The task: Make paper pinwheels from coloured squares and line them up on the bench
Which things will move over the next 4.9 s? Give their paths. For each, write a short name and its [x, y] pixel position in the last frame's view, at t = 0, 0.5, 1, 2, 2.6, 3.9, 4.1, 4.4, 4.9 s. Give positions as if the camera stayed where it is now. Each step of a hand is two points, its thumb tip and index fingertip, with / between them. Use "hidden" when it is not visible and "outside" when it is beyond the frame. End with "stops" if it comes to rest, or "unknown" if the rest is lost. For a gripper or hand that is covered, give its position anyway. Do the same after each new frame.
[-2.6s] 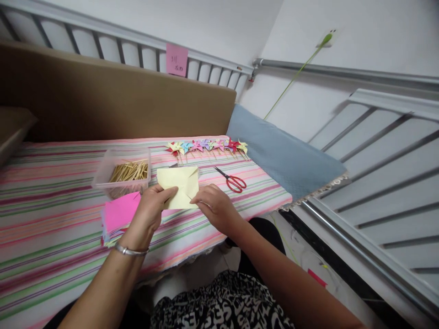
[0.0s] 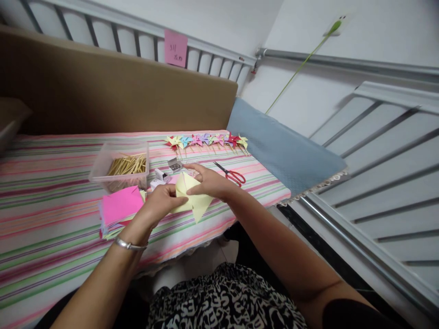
pale yellow pinwheel paper: [190, 196] [189, 194] [182, 183] [175, 181] [176, 185] [178, 191] [183, 193] [187, 198] [188, 193]
left hand: [188, 201]/[186, 198] [187, 192]/[181, 183] [183, 182]/[180, 181] [174, 181]/[170, 179] [178, 184]/[175, 184] [184, 191]/[183, 188] [184, 193]/[183, 191] [187, 200]/[185, 202] [184, 190]/[181, 183]
right hand: [189, 195]/[182, 168] [191, 193]/[182, 170] [183, 180]/[188, 158] [191, 195]/[184, 193] [186, 193]/[183, 195] [187, 190]/[184, 184] [190, 185]/[187, 171] [193, 198]/[180, 180] [193, 197]/[185, 173]

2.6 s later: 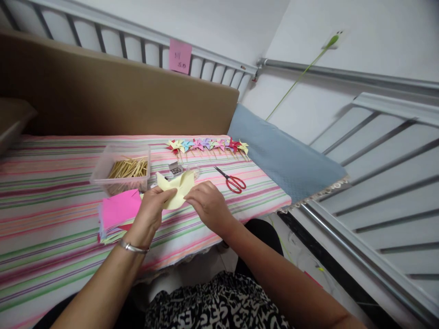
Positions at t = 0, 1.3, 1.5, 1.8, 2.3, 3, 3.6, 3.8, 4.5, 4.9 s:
pale yellow pinwheel paper: [177, 190] [179, 196] [184, 198] [188, 204] [189, 199] [185, 196] [176, 194] [177, 195] [178, 196] [179, 198]
left hand: [179, 190]/[176, 189] [185, 196]/[184, 193] [185, 198]/[184, 196] [188, 206]/[186, 207] [185, 195]/[182, 188] [188, 195]/[185, 195] [178, 192]/[175, 191] [180, 194]/[176, 193] [181, 194]/[177, 194] [187, 197]/[182, 197]
right hand: [187, 198]/[184, 200] [188, 195]/[186, 189] [192, 191]/[189, 177] [194, 203]/[181, 185] [193, 202]/[186, 178] [185, 196]/[188, 176] [202, 207]/[193, 201] [195, 207]/[191, 207] [192, 205]/[188, 207] [185, 200]/[185, 201]

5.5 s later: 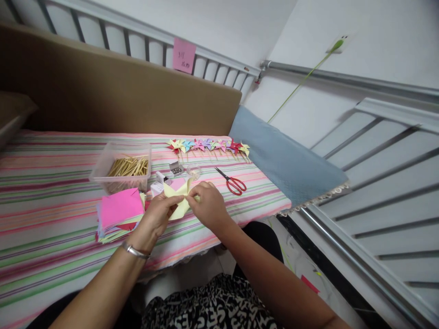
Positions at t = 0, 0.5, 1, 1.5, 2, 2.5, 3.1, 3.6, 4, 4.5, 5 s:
pale yellow pinwheel paper: [180, 196] [180, 197] [183, 198] [190, 207] [94, 166] [114, 172] [98, 173] [100, 171] [111, 171] [118, 172] [122, 173]
left hand: [188, 196]/[179, 198] [190, 197]/[185, 193] [188, 197]/[185, 194] [195, 206]/[193, 201] [103, 169]/[92, 169] [117, 172]/[110, 172] [103, 172]/[96, 175] [105, 174]/[98, 176] [115, 174]/[108, 173] [123, 174]/[114, 173] [127, 174]/[120, 172]
right hand: [189, 195]/[189, 199] [190, 196]/[190, 200] [189, 199]/[190, 196] [195, 210]/[199, 213] [178, 182]/[174, 183] [163, 179]/[166, 177] [164, 182]/[165, 181] [167, 179]/[166, 180] [181, 201]/[182, 202] [182, 202]/[177, 203] [181, 199]/[177, 201]

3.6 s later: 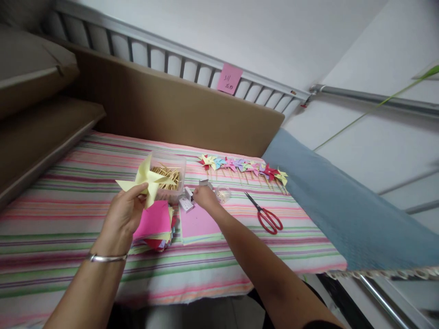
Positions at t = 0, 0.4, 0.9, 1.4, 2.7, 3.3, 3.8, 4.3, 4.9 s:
pale yellow pinwheel paper: [145, 182] [154, 184] [160, 187] [164, 189] [194, 208] [192, 207] [193, 208] [192, 208] [196, 210]
small metal pin: hidden [205, 224] [204, 225] [204, 220] [199, 207] [197, 208] [197, 208] [198, 209] hidden
left hand: [148, 185]/[142, 187] [157, 188]/[151, 185] [164, 189]/[157, 186] [168, 191]/[161, 187] [200, 208]/[198, 199] [197, 207]/[196, 199] [199, 209]/[198, 201] [198, 207]/[196, 202] [202, 210]/[202, 207]
right hand: [196, 196]/[194, 196] [206, 225]/[207, 226] [208, 227]/[202, 226] [207, 222]/[202, 222] [201, 210]/[197, 210] [200, 211]/[197, 211] [201, 210]/[198, 210] [200, 210]/[199, 211] [202, 210]/[204, 213]

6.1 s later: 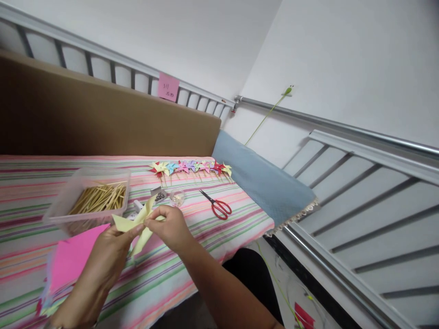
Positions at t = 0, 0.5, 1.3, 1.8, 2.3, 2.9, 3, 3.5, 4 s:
pale yellow pinwheel paper: [139, 226] [141, 225] [113, 219] outside outside [103, 234] [114, 238] [128, 237] [115, 236]
thin wooden stick: hidden hidden hidden hidden hidden [124, 205] [126, 202] [129, 221] [122, 220]
left hand: [149, 230]/[144, 220] [148, 224]/[147, 220] [115, 218]/[118, 211] outside outside/[2, 230] [101, 231]/[109, 229] [111, 235]/[119, 234] [122, 232]/[125, 232] [107, 227]/[111, 227]
right hand: [146, 222]/[148, 223] [147, 221]/[148, 225] [146, 209]/[145, 206] [97, 188]/[94, 192] unknown

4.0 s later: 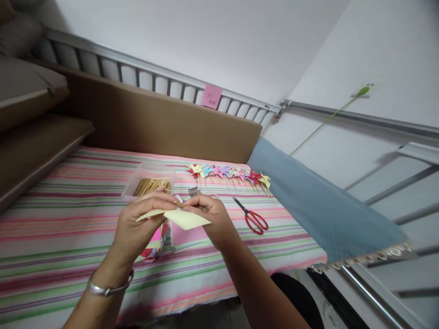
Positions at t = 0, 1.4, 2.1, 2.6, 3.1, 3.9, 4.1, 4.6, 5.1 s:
pale yellow pinwheel paper: [178, 218] [179, 217] [177, 217] [175, 215] [168, 209] [171, 205] [180, 217] [217, 214] [240, 222]
small metal pin: hidden hidden hidden hidden hidden hidden hidden [217, 214] [240, 222]
thin wooden stick: [182, 207] [184, 207] [182, 209] [183, 207] [190, 208] [186, 228] [194, 240] [232, 243] [257, 255]
left hand: [173, 209]/[176, 210] [173, 211]/[175, 211] [172, 211]/[172, 213] [171, 210]/[171, 212] [170, 203]/[165, 203] [174, 204]/[164, 197] [186, 217]/[173, 206] [206, 240]/[193, 229] [235, 245]/[224, 216]
right hand: [183, 208]/[183, 209] [184, 210]/[182, 209] [183, 210]/[178, 207] [183, 209]/[177, 207] [193, 213]/[189, 209] [195, 236]/[194, 237] [201, 254]/[202, 254] [240, 261]/[238, 263] [266, 272]/[267, 277]

